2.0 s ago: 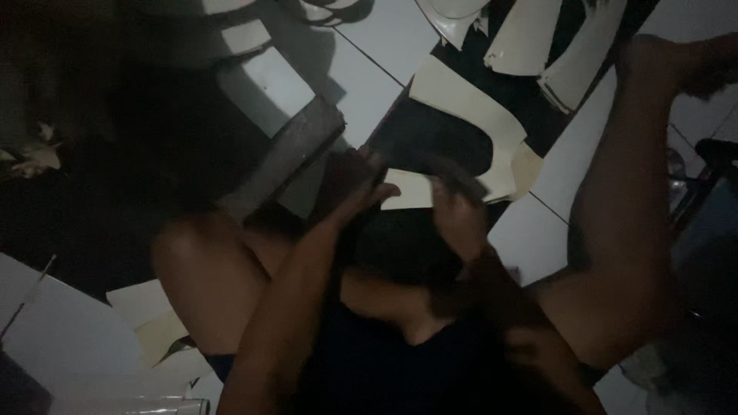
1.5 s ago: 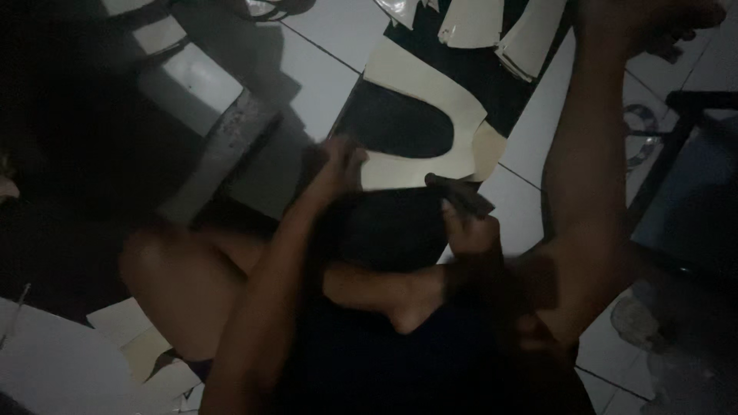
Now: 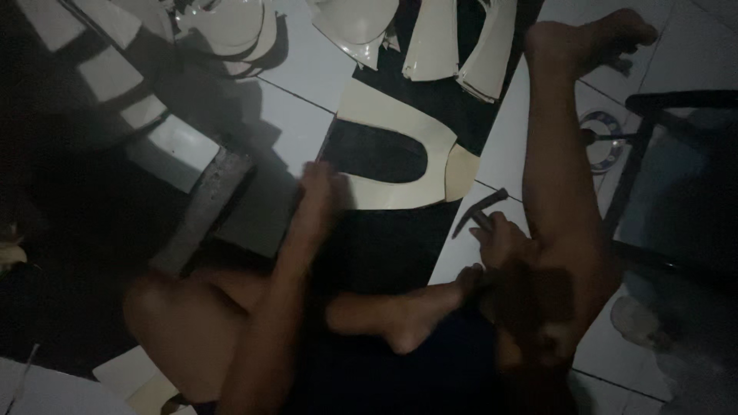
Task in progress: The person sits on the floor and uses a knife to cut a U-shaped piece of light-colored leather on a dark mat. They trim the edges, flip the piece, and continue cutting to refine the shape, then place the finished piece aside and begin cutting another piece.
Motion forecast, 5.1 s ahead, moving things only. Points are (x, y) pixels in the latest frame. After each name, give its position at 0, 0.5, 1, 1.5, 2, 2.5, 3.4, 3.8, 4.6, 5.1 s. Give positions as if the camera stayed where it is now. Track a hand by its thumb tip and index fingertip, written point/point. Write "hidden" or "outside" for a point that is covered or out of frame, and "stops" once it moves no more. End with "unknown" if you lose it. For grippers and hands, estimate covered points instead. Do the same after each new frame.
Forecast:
U-shaped cream and white leather piece: (439, 159) (438, 164) (414, 206) (425, 218) (431, 249) (385, 162) (371, 158) (375, 157) (376, 178) (389, 180)
dark cobbler's hammer: (480, 216) (463, 143) stops
left hand: (334, 187)/(333, 174) (336, 196)/(331, 169) (389, 229)/(368, 192) (415, 247)/(419, 201) (425, 266)/(426, 250) (366, 172)/(369, 160) (352, 183)/(338, 170) (341, 184)/(301, 143) (354, 190)/(347, 181) (370, 181)/(362, 181)
right hand: (548, 0)/(650, 15) (424, 193)/(432, 198) (462, 248)/(454, 229) (456, 211)/(470, 174) (542, 19)/(634, 1) (409, 157)/(405, 148) (416, 190)/(415, 181) (417, 183)/(408, 167) (398, 202)/(394, 184) (415, 193)/(418, 185)

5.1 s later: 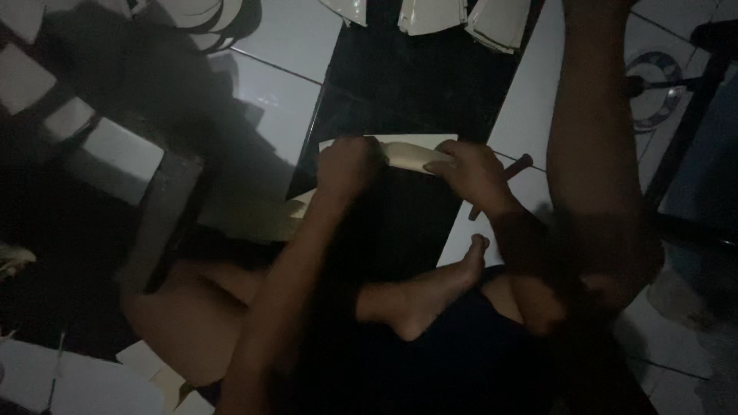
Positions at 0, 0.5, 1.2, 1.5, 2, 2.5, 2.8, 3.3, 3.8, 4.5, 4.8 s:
U-shaped cream and white leather piece: (401, 153) (397, 127) (396, 129) (394, 132) (362, 132) (361, 136) (353, 136) (366, 144) (398, 137) (383, 132) (366, 132)
left hand: (380, 156)/(372, 156) (376, 138)/(362, 131) (380, 145)/(363, 137) (373, 141)/(358, 137) (346, 144)/(350, 146) (347, 144)/(333, 140) (354, 129)/(334, 125) (341, 153)/(333, 141) (372, 133)/(371, 119) (362, 120)/(357, 114) (350, 143)/(329, 124)
right hand: (430, 168)/(434, 158) (431, 142)/(434, 129) (435, 148)/(450, 127) (429, 152)/(424, 145) (382, 144)/(382, 142) (390, 151)/(383, 144) (373, 141)/(357, 141) (394, 151)/(404, 134) (409, 163)/(406, 155) (398, 154)/(392, 150) (394, 157)/(390, 147)

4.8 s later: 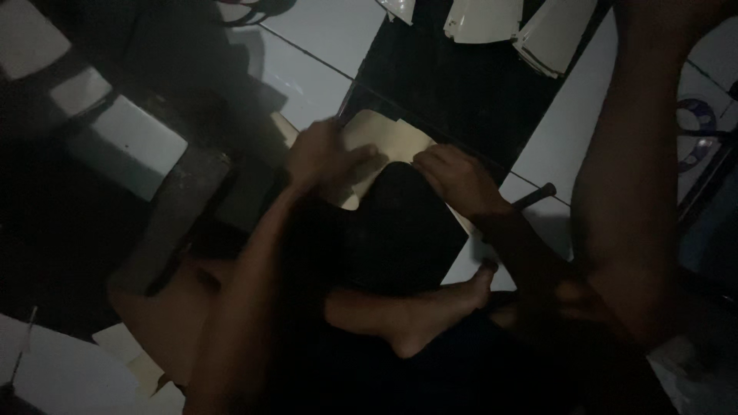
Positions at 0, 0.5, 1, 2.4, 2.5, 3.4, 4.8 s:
U-shaped cream and white leather piece: (392, 141) (405, 159) (384, 142) (420, 142) (420, 140) (407, 141) (437, 147)
left hand: (374, 149)/(353, 125) (378, 196)/(381, 178) (345, 154)/(332, 141) (396, 152)/(376, 152) (395, 152)/(377, 155) (382, 166)/(374, 167) (414, 149)/(407, 136)
right hand: (417, 171)/(415, 160) (424, 187)/(416, 172) (422, 183)/(412, 160) (424, 173)/(427, 165) (424, 171)/(424, 161) (416, 156)/(417, 148) (427, 177)/(433, 173)

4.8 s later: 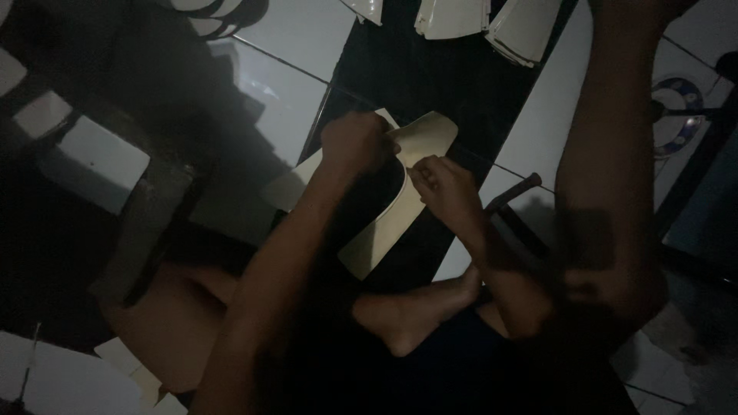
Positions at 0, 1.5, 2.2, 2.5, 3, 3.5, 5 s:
U-shaped cream and white leather piece: (417, 146) (410, 129) (411, 123) (410, 122) (412, 117) (410, 133) (441, 195)
left hand: (395, 150)/(388, 137) (375, 142)/(368, 131) (385, 141)/(374, 137) (384, 141)/(373, 136) (382, 145)/(375, 141) (382, 145)/(368, 141) (405, 143)/(391, 133)
right hand: (410, 176)/(416, 172) (414, 161)/(420, 158) (397, 152)/(398, 142) (397, 152)/(397, 143) (397, 150)/(395, 142) (401, 172)/(390, 150) (415, 155)/(410, 143)

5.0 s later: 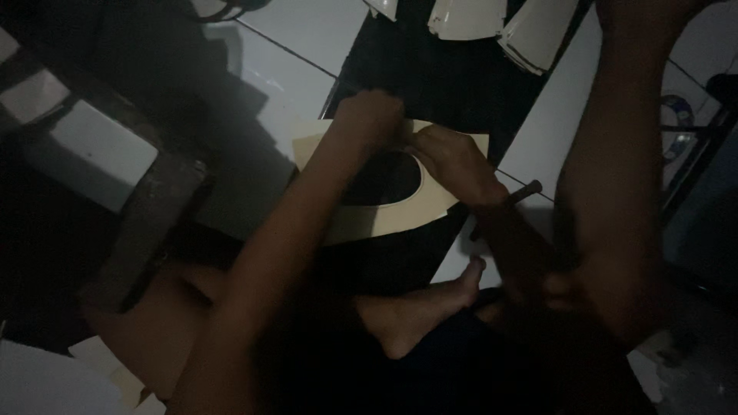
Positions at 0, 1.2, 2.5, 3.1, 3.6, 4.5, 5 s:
U-shaped cream and white leather piece: (436, 196) (430, 189) (411, 198) (404, 211) (418, 200) (475, 187) (463, 210)
left hand: (401, 141)/(386, 129) (342, 163)/(328, 143) (315, 153)/(292, 135) (282, 167)/(271, 160) (319, 144)/(314, 135) (377, 130)/(366, 110) (378, 136)/(363, 116)
right hand: (411, 155)/(406, 142) (392, 152)/(384, 145) (357, 150)/(342, 150) (343, 163)/(325, 161) (383, 155)/(382, 147) (487, 158)/(512, 141) (409, 154)/(404, 145)

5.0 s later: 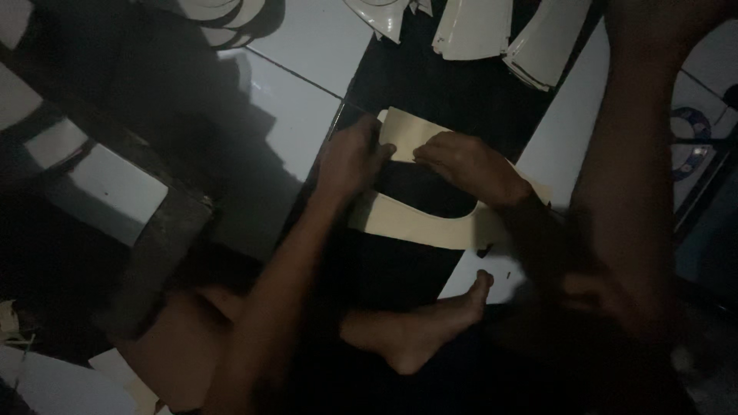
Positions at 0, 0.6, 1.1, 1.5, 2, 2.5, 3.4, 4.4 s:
U-shaped cream and white leather piece: (479, 221) (470, 223) (472, 223) (472, 220) (482, 236) (516, 215) (378, 101) (397, 91)
dark cobbler's hammer: hidden hidden hidden hidden hidden (533, 263) (481, 194) (444, 231)
left hand: (393, 149)/(379, 130) (379, 147)/(376, 137) (372, 138)/(366, 136) (381, 161)/(386, 147) (401, 161)/(399, 139) (470, 163)/(484, 134) (346, 193)/(322, 171) (405, 248)/(417, 223)
right hand: (424, 166)/(418, 157) (410, 158)/(402, 152) (402, 156)/(394, 151) (411, 145)/(403, 134) (470, 186)/(470, 161) (669, 21)/(671, 8) (460, 203)/(459, 179) (426, 227)/(427, 204)

